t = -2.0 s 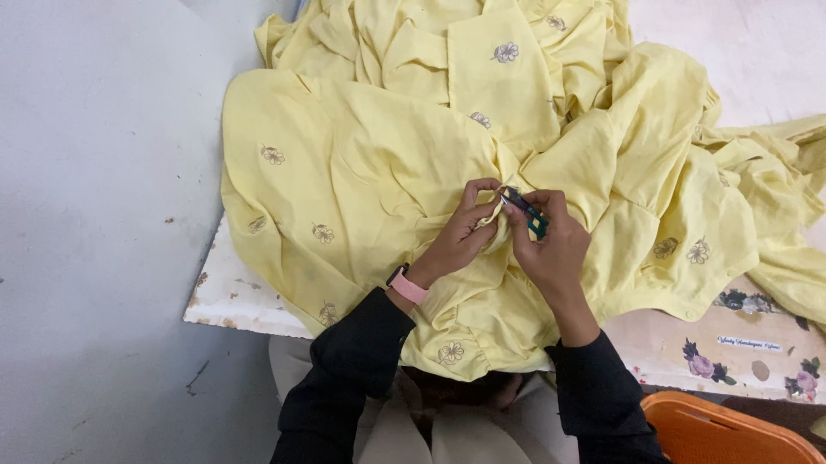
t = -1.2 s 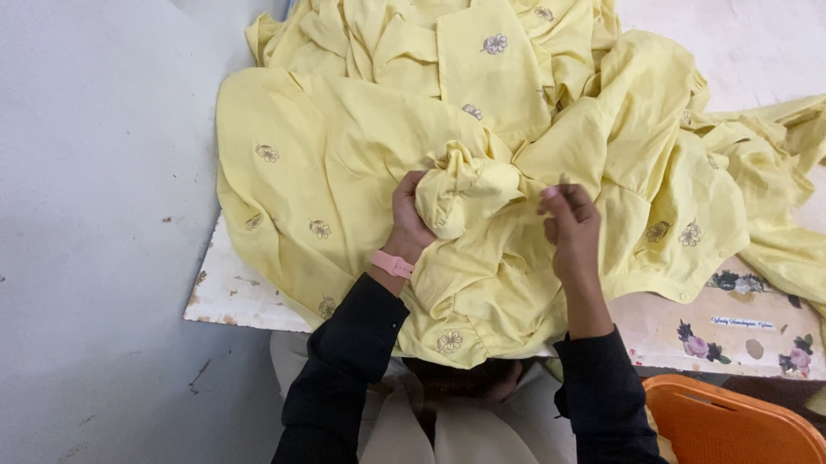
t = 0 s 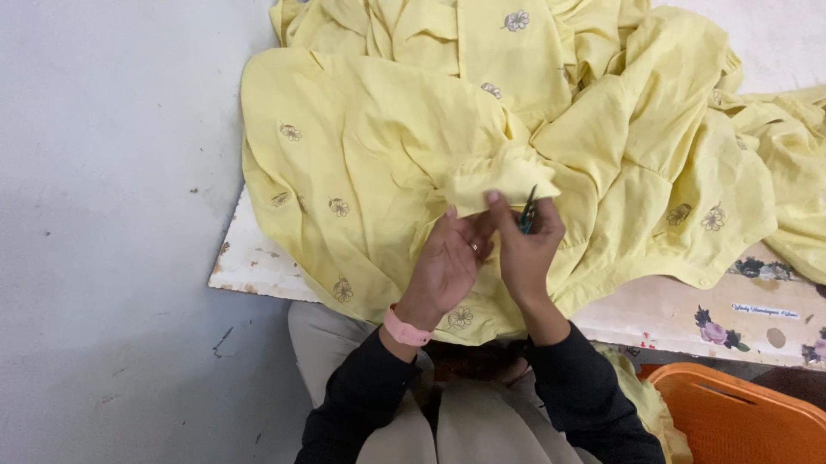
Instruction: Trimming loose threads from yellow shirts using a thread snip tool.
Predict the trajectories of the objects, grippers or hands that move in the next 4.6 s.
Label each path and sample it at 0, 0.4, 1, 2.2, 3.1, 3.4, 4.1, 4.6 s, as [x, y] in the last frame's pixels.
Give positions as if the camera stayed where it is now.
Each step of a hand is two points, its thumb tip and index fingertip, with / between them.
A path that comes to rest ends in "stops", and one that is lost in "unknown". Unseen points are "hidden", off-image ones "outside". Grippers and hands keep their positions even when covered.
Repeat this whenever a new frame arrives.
green thread snips: [528, 214] [574, 272] [595, 269] [589, 223] [511, 169] [505, 166] [504, 175] [506, 173]
left hand: [449, 206]/[481, 205] [466, 207]/[473, 194] [478, 215]/[495, 202] [442, 214]/[444, 199] [480, 144]/[491, 130] [482, 152]/[476, 116] [488, 156]/[467, 120] [494, 157]/[487, 121]
right hand: [488, 197]/[504, 196] [533, 233]/[544, 236] [550, 239]/[552, 244] [539, 203]/[563, 187] [502, 154]/[499, 140] [502, 158]/[497, 144] [500, 169]/[490, 155] [513, 170]/[503, 152]

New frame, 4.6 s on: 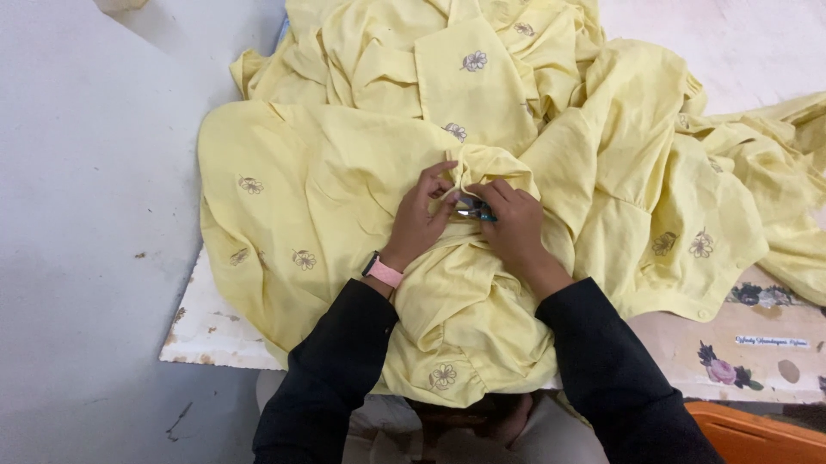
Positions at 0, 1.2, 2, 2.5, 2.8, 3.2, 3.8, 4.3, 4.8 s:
green thread snips: [475, 210] [469, 209] [556, 159] [501, 239] [641, 123] [529, 156] [488, 204] [482, 259] [512, 207]
yellow embroidered shirt: [470, 240] [466, 234] [457, 237] [451, 239] [448, 241] [436, 240] [435, 237] [440, 240] [449, 246]
left hand: [460, 195]/[449, 158] [474, 213]/[470, 173] [353, 165]/[362, 162] [442, 185]/[446, 150] [465, 236]/[475, 196] [409, 162]/[439, 152] [419, 166]/[416, 165] [427, 186]/[420, 148] [468, 206]/[462, 168]
right hand: [483, 206]/[469, 189] [486, 209]/[468, 183] [530, 141]/[569, 114] [474, 269]/[457, 240] [586, 124]/[627, 115] [504, 157]/[496, 146] [469, 194]/[472, 187] [460, 276]/[459, 234] [491, 204]/[509, 178]

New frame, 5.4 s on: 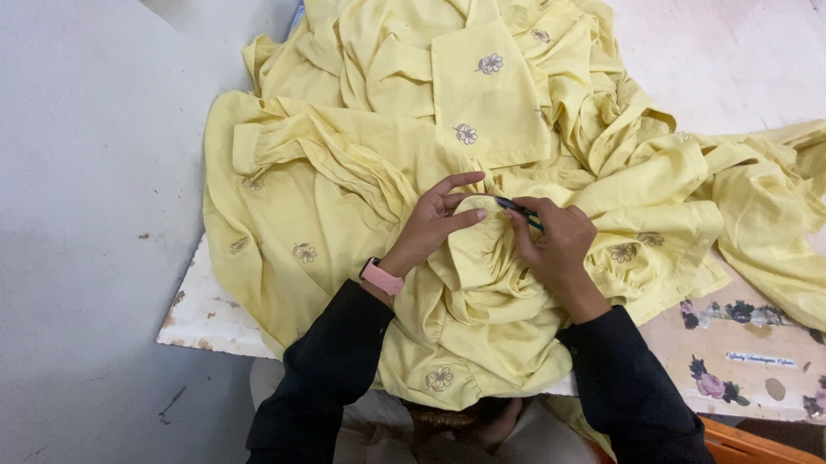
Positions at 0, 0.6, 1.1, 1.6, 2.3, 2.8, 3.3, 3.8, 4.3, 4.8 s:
green thread snips: [521, 213] [503, 221] [508, 217] [508, 218] [508, 222] [509, 225] [515, 223] [517, 218] [543, 220] [512, 223]
left hand: [486, 216]/[481, 176] [473, 213]/[474, 210] [474, 213]/[472, 219] [483, 220]/[481, 220] [471, 221]/[468, 220] [473, 222]/[470, 219] [472, 215]/[464, 213] [465, 208]/[462, 194] [480, 235]/[465, 193] [458, 212]/[417, 153]
right hand: [505, 210]/[515, 201] [489, 222]/[496, 212] [491, 215]/[501, 204] [493, 213]/[500, 206] [490, 221]/[498, 208] [493, 218]/[496, 213] [497, 215]/[501, 208] [493, 213]/[504, 205] [524, 207]/[524, 203] [489, 223]/[507, 199]

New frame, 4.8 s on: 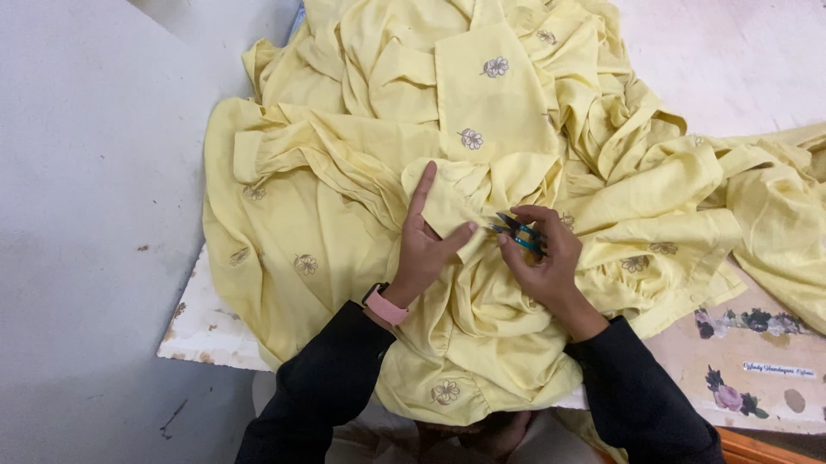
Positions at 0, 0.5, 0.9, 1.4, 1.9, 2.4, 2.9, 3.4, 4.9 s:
green thread snips: [520, 233] [507, 233] [520, 228] [513, 230] [508, 232] [511, 232] [538, 193] [547, 184] [567, 212]
left hand: [464, 221]/[420, 160] [473, 233]/[431, 169] [479, 240]/[422, 168] [463, 225]/[403, 170] [473, 232]/[414, 173] [473, 233]/[416, 175] [524, 282]/[479, 228] [529, 279]/[536, 245] [434, 185]/[430, 181]
right hand: [496, 233]/[514, 208] [490, 233]/[498, 217] [502, 222]/[505, 214] [495, 227]/[502, 218] [491, 232]/[498, 219] [495, 228]/[499, 219] [532, 191]/[539, 185] [530, 181]/[540, 175] [554, 182]/[549, 188]

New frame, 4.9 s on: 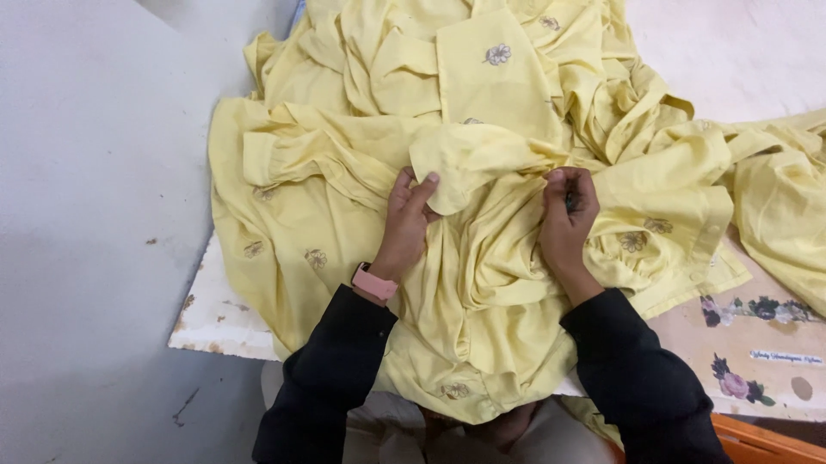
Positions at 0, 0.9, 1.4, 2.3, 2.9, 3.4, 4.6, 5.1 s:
green thread snips: [570, 200] [539, 204] [540, 204] [537, 200] [516, 220] [496, 245] [491, 231] [513, 217]
left hand: [436, 174]/[432, 171] [464, 198]/[470, 216] [486, 222]/[484, 219] [414, 170]/[443, 167] [486, 216]/[436, 158] [469, 209]/[411, 154] [454, 189]/[445, 170] [424, 170]/[456, 171]
right hand: [556, 169]/[552, 176] [498, 202]/[514, 176] [509, 194]/[511, 181] [508, 193]/[538, 175] [489, 205]/[496, 195] [468, 243]/[474, 227] [487, 229]/[483, 205] [487, 215]/[495, 206]

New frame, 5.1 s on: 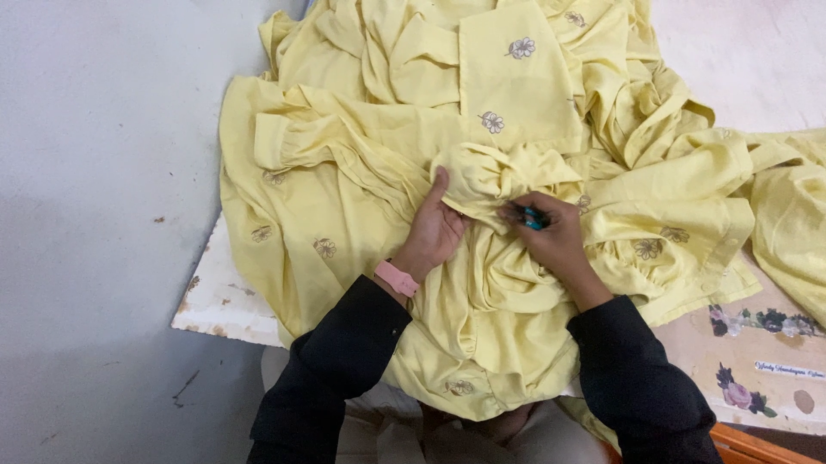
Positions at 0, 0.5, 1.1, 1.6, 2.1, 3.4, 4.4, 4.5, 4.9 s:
green thread snips: [529, 217] [601, 202] [582, 203] [582, 187] [648, 173] [530, 228] [514, 249] [527, 215] [519, 206]
left hand: [440, 164]/[471, 166] [476, 187]/[473, 166] [475, 196]/[466, 171] [458, 177]/[453, 160] [407, 156]/[424, 141] [504, 211]/[500, 216] [474, 188]/[477, 195] [476, 188]/[479, 196] [484, 188]/[485, 198]
right hand: [502, 214]/[511, 205] [569, 173]/[573, 180] [543, 188]/[544, 187] [557, 183]/[557, 185] [613, 156]/[622, 158] [513, 206]/[515, 200] [490, 239]/[492, 225] [502, 219]/[510, 197] [509, 206]/[512, 189]

